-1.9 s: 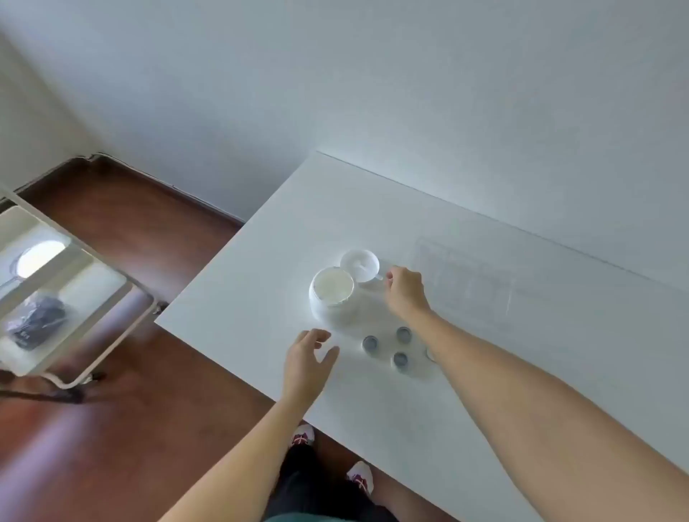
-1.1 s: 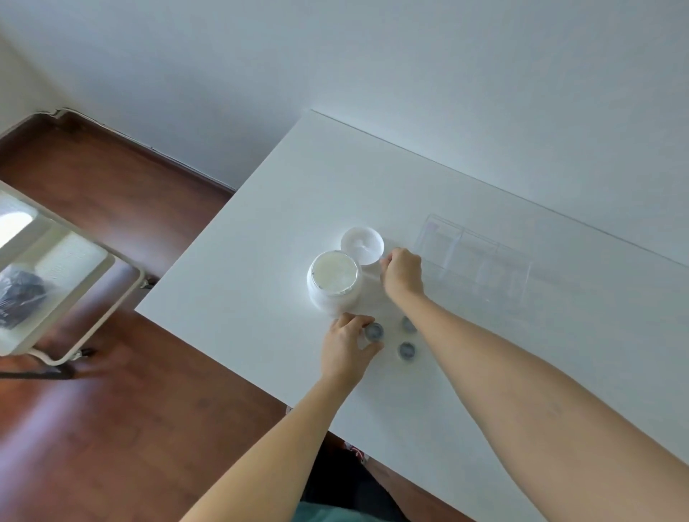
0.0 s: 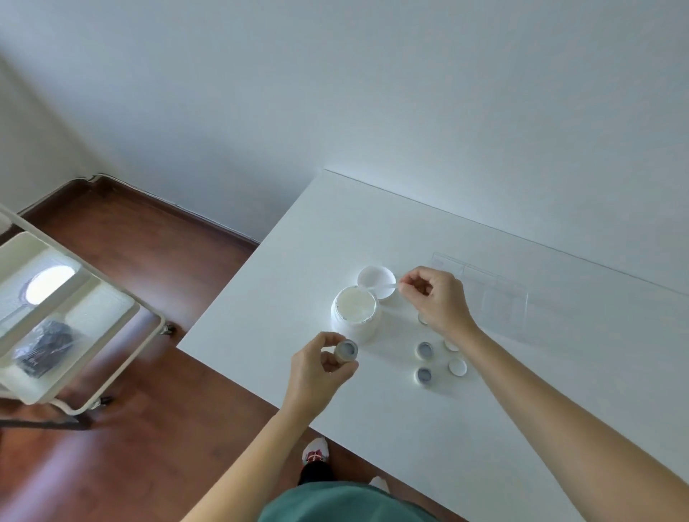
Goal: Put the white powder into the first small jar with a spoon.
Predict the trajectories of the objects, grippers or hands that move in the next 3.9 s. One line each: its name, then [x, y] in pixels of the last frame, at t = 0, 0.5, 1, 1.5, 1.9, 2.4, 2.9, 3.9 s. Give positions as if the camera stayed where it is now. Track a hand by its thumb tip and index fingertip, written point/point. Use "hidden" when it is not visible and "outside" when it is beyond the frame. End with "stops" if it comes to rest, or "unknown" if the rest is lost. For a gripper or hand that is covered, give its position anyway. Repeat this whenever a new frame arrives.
small round jar with grey rim: [346, 351] [328, 339] [322, 332] [325, 323] [341, 302] [353, 290] stops
small clear plastic spoon: [383, 286] [361, 297] [360, 303] [370, 300] [382, 280] [377, 276] [373, 273] [372, 279]
left hand: [354, 364]/[347, 347] [339, 352]/[328, 335] [332, 345]/[322, 326] [332, 337]/[325, 317] [344, 317]/[341, 298] [359, 304]/[353, 283] [368, 301]/[358, 286] [364, 298]/[353, 285]
right hand: [402, 285]/[401, 289] [380, 291]/[381, 298] [369, 295]/[373, 300] [393, 292]/[396, 298] [404, 276]/[404, 285] [401, 268]/[406, 274] [390, 258]/[389, 266] [395, 273]/[396, 277]

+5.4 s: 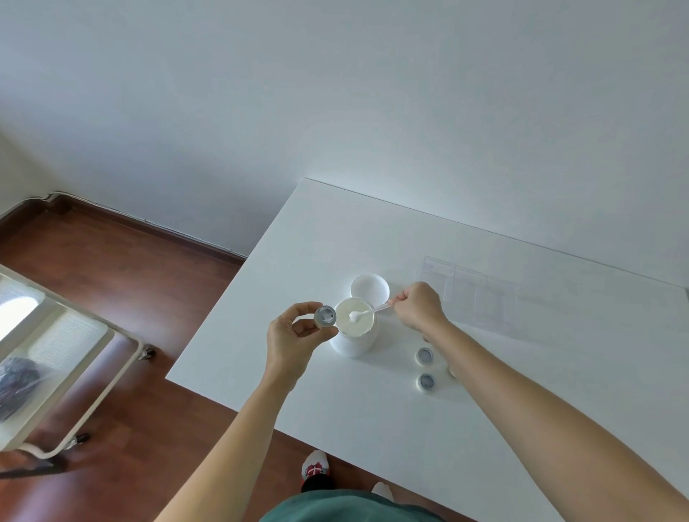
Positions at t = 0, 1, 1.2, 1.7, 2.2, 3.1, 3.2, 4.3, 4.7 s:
small round jar with grey rim: [325, 317] [356, 302] [357, 301] [355, 297] [354, 297] [317, 315] [318, 316] [325, 314] [343, 309]
small clear plastic spoon: [374, 310] [378, 285] [375, 287] [371, 303] [378, 302] [358, 315] [359, 315] [375, 306] [379, 283]
left hand: [336, 333]/[325, 311] [367, 317]/[356, 296] [370, 317]/[359, 296] [367, 312]/[356, 295] [365, 314]/[355, 295] [329, 331]/[317, 310] [329, 331]/[318, 310] [335, 331]/[326, 310] [352, 326]/[345, 305]
right hand: [394, 299]/[399, 309] [400, 268]/[402, 279] [394, 272]/[394, 279] [392, 293]/[389, 300] [404, 293]/[403, 300] [367, 301]/[368, 307] [367, 300]/[367, 305] [397, 297]/[401, 305] [404, 273]/[406, 286]

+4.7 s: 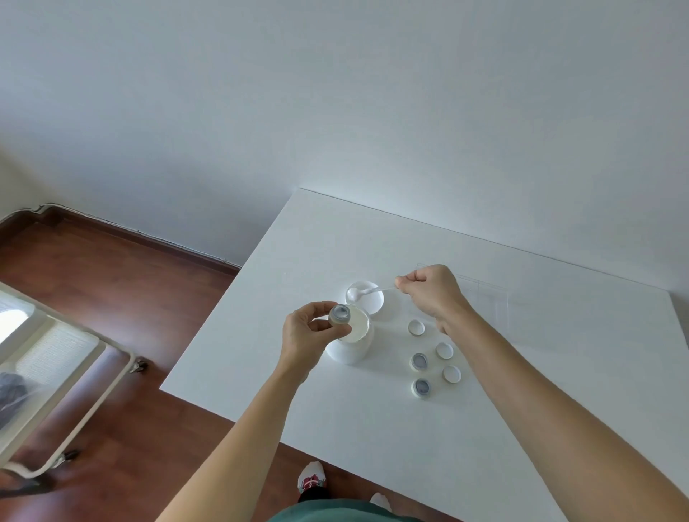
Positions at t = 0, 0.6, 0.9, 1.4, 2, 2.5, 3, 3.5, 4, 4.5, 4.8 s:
small round jar with grey rim: [339, 315] [348, 310] [349, 310] [349, 306] [348, 311] [332, 312] [314, 317] [318, 317] [322, 313] [339, 309] [344, 306]
small clear plastic spoon: [374, 290] [366, 293] [363, 297] [371, 305] [379, 300] [384, 296] [353, 320] [360, 323] [381, 300] [376, 282] [368, 284]
left hand: [348, 332]/[341, 311] [358, 327]/[350, 306] [359, 325]/[351, 305] [359, 319]/[352, 300] [355, 328]/[350, 304] [339, 327]/[333, 307] [325, 330]/[318, 313] [326, 326]/[326, 311] [330, 327]/[327, 307] [345, 320]/[344, 300] [348, 318]/[345, 299]
right hand: [398, 279]/[400, 291] [386, 274]/[385, 284] [378, 286]/[379, 293] [399, 296]/[393, 304] [402, 289]/[401, 301] [407, 283]/[405, 293] [361, 306]/[361, 312] [381, 304]/[386, 311] [403, 290]/[406, 303] [401, 268]/[401, 282] [394, 267]/[392, 280]

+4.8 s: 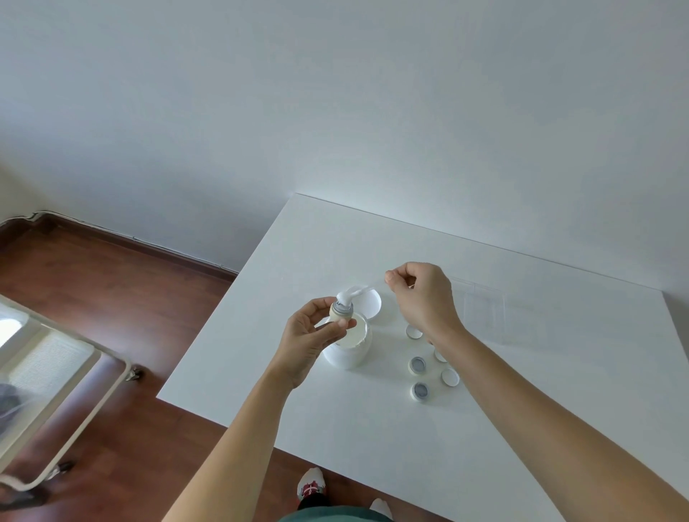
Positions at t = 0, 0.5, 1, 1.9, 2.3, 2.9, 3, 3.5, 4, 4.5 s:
small clear plastic spoon: [365, 288] [359, 293] [362, 298] [374, 299] [378, 291] [364, 303] [367, 304] [381, 293] [379, 304] [381, 295]
right hand: [390, 271]/[389, 285] [380, 278]/[380, 286] [388, 298]/[383, 298] [401, 285]/[399, 298] [410, 277]/[407, 289] [393, 310]/[389, 305] [397, 308]/[393, 305] [412, 276]/[406, 283] [407, 286]/[403, 297] [414, 283]/[408, 293]

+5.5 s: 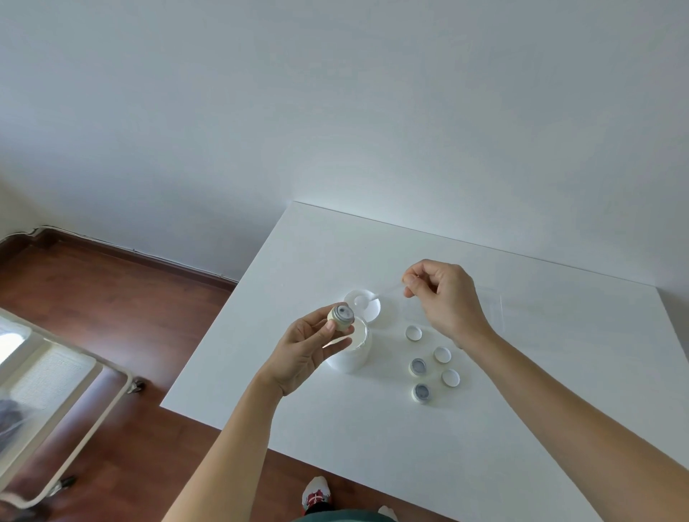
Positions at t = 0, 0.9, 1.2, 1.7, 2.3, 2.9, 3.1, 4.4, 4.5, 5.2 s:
small round jar with grey rim: [341, 316] [336, 309] [334, 309] [328, 311] [308, 326] [308, 328] [313, 328] [343, 312] stops
small clear plastic spoon: [381, 294] [364, 303] [373, 295] [373, 297] [357, 320] [357, 331] [367, 325] [359, 296] stops
left hand: [333, 322]/[348, 308] [332, 315]/[344, 301] [330, 318]/[340, 301] [328, 323]/[332, 304] [313, 343]/[308, 320] [313, 345]/[308, 323] [319, 345]/[311, 323] [354, 329]/[337, 311] stops
right hand: [410, 276]/[406, 287] [395, 301]/[388, 300] [403, 289]/[398, 290] [405, 293]/[399, 295] [374, 312]/[372, 321] [379, 318]/[373, 329] [389, 321]/[385, 326] [379, 281]/[374, 290] [374, 284]/[371, 292] [370, 294]/[370, 301]

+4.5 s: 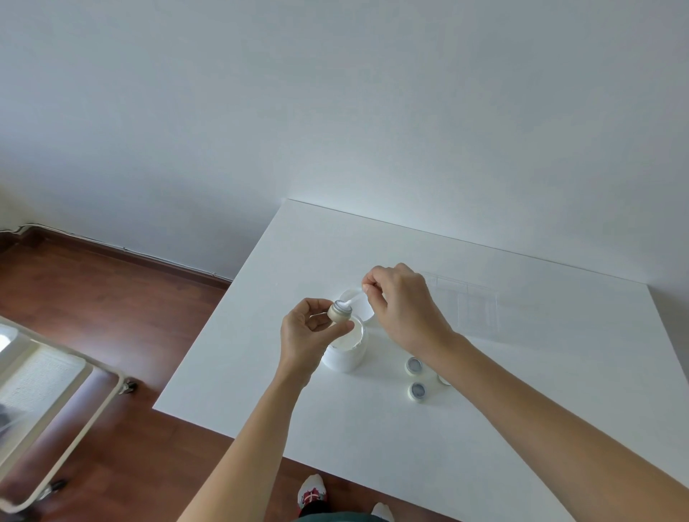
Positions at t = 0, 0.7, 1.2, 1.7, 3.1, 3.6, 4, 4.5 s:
small round jar with grey rim: [340, 312] [340, 310] [339, 310] [345, 315] [347, 318] [346, 318] [343, 315] [352, 335]
small clear plastic spoon: [354, 298] [353, 299] [373, 285] [372, 302] [373, 301] [370, 298] [376, 298] [392, 283]
left hand: [351, 327]/[334, 310] [351, 324]/[334, 309] [346, 330]/[336, 305] [352, 335]/[343, 309] [355, 337]/[347, 312] [352, 339]/[344, 313] [351, 333]/[341, 309] [360, 354]/[351, 328]
right hand: [371, 283]/[369, 292] [368, 294]/[368, 301] [401, 273]/[395, 281] [398, 286]/[395, 294] [401, 282]/[395, 292] [398, 282]/[392, 292] [407, 284]/[399, 294] [419, 283]/[416, 287]

